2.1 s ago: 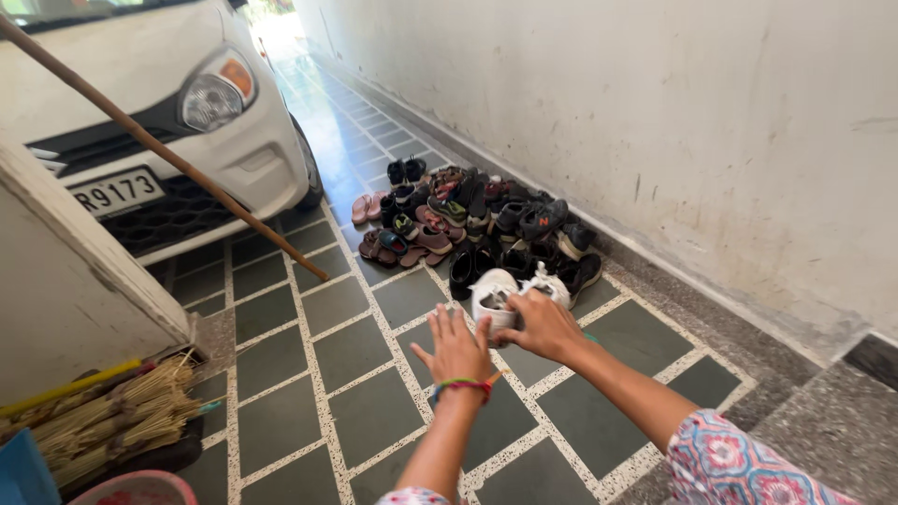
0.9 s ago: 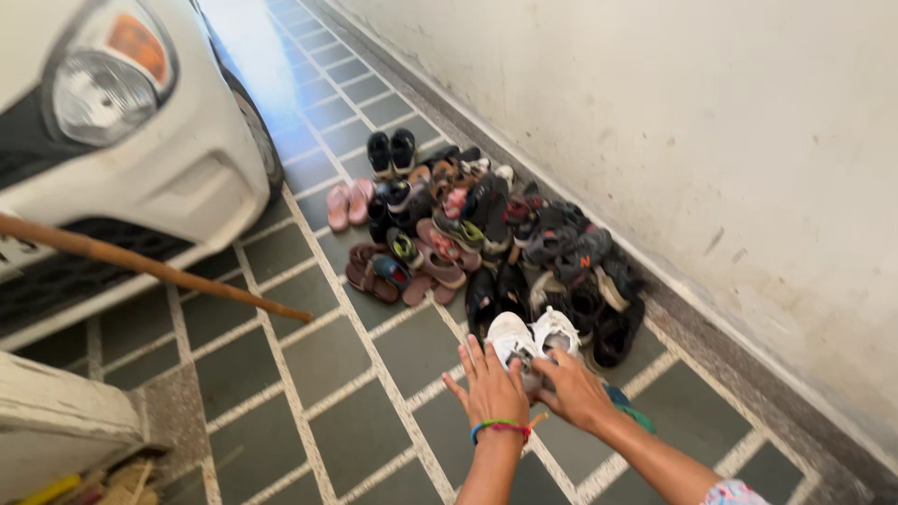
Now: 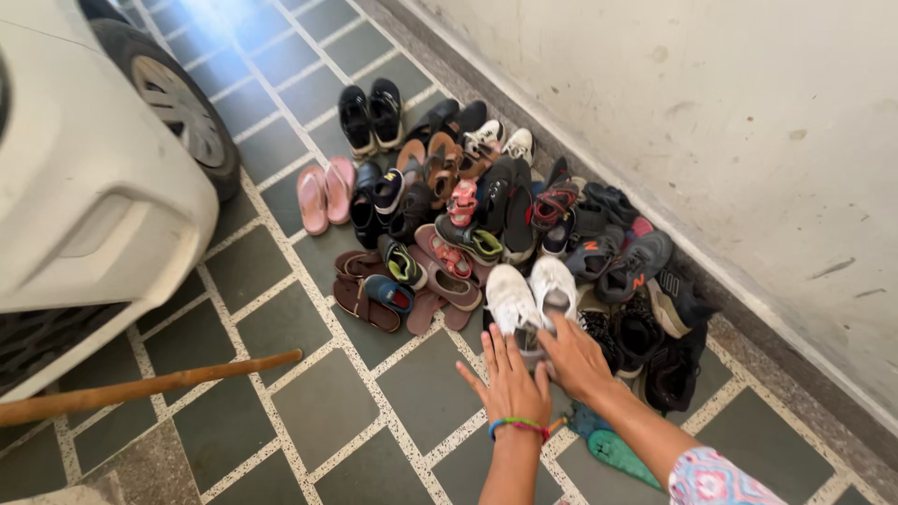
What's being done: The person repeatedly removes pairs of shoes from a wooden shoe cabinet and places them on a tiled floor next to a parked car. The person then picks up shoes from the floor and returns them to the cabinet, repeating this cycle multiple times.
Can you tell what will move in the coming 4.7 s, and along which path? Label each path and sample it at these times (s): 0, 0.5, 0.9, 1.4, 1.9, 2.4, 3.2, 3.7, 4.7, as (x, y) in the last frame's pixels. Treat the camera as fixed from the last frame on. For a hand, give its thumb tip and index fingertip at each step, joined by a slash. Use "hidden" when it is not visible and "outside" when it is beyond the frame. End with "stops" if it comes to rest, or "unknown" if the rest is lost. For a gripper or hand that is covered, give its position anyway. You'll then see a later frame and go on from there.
pair of white sneakers: (532, 299) (523, 320) (536, 334) (536, 334) (536, 334) hidden hidden hidden hidden
left hand: (540, 367)/(505, 336) (545, 358)/(516, 321) (576, 319)/(535, 270) (841, 221)/(825, 4) unknown
right hand: (548, 365)/(544, 338) (551, 366)/(554, 350) (618, 329)/(628, 277) outside unknown

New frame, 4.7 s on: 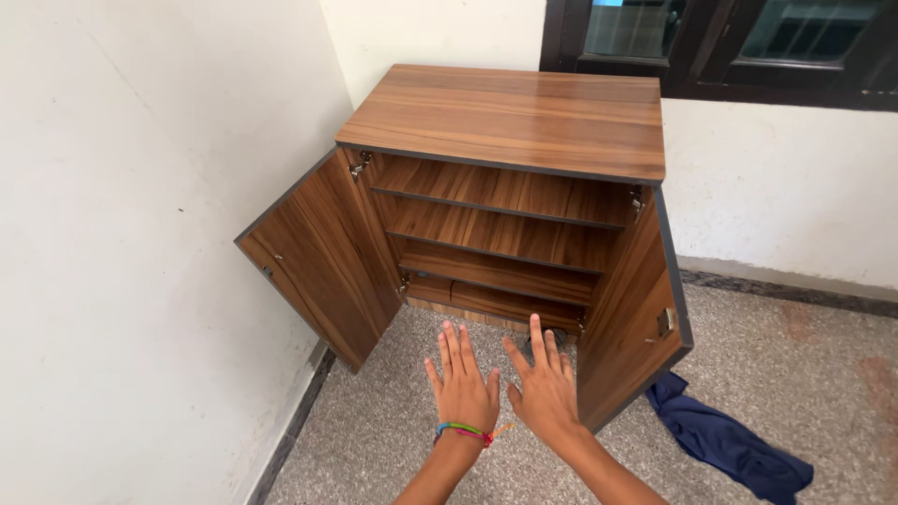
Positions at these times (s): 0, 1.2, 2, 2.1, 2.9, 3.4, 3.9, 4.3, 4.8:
grey flip-flop with red straps and maroon sole: (446, 439) (446, 439) (446, 439) (446, 439) (447, 446) (449, 440) (452, 421) (445, 421) (451, 409)
black sandal with red straps: (550, 339) (550, 339) (550, 339) (550, 339) (534, 361) (472, 390) (461, 408) (461, 408) (458, 399)
left hand: (496, 372)/(457, 331) (430, 393)/(412, 367) (457, 438)/(452, 421) (460, 441)/(452, 421) (451, 444)/(444, 434) (465, 431)/(459, 428) (452, 399)/(457, 409) (437, 391)/(436, 401) (434, 391)/(429, 395)
right hand: (511, 387)/(505, 336) (446, 379)/(440, 349) (498, 405)/(494, 387) (506, 390)/(512, 374) (531, 362)/(541, 361) (479, 394)/(480, 383) (456, 415)/(444, 398) (456, 412)/(455, 411) (461, 406)/(469, 404)

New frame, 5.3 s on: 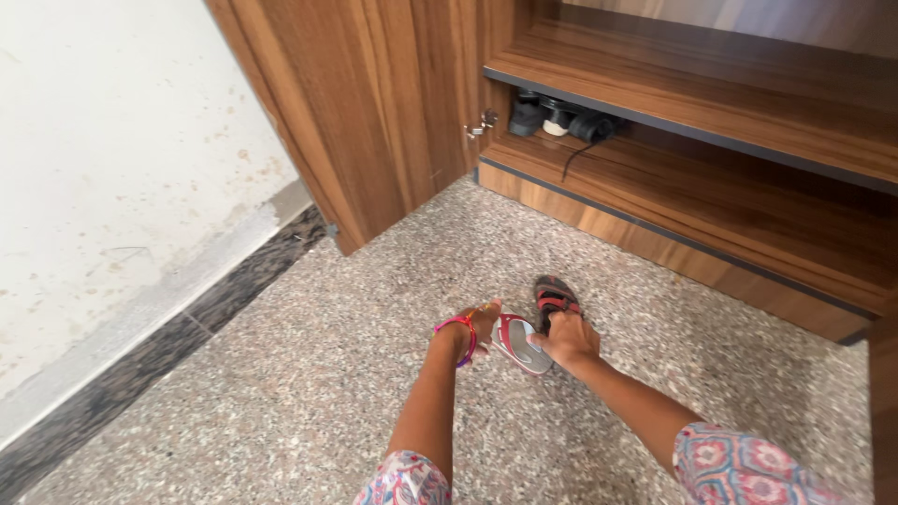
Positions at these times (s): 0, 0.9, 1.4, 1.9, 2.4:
grey flip-flop with red straps and maroon sole: (522, 344) (502, 321) (436, 348) hidden hidden
black sandal with red straps: (557, 303) (498, 280) (428, 305) outside outside
left hand: (500, 301)/(496, 322) (458, 303)/(445, 304) (390, 285)/(373, 279) outside outside
right hand: (529, 339)/(553, 332) (512, 306)/(521, 298) (445, 325)/(442, 321) (112, 453)/(104, 440) outside

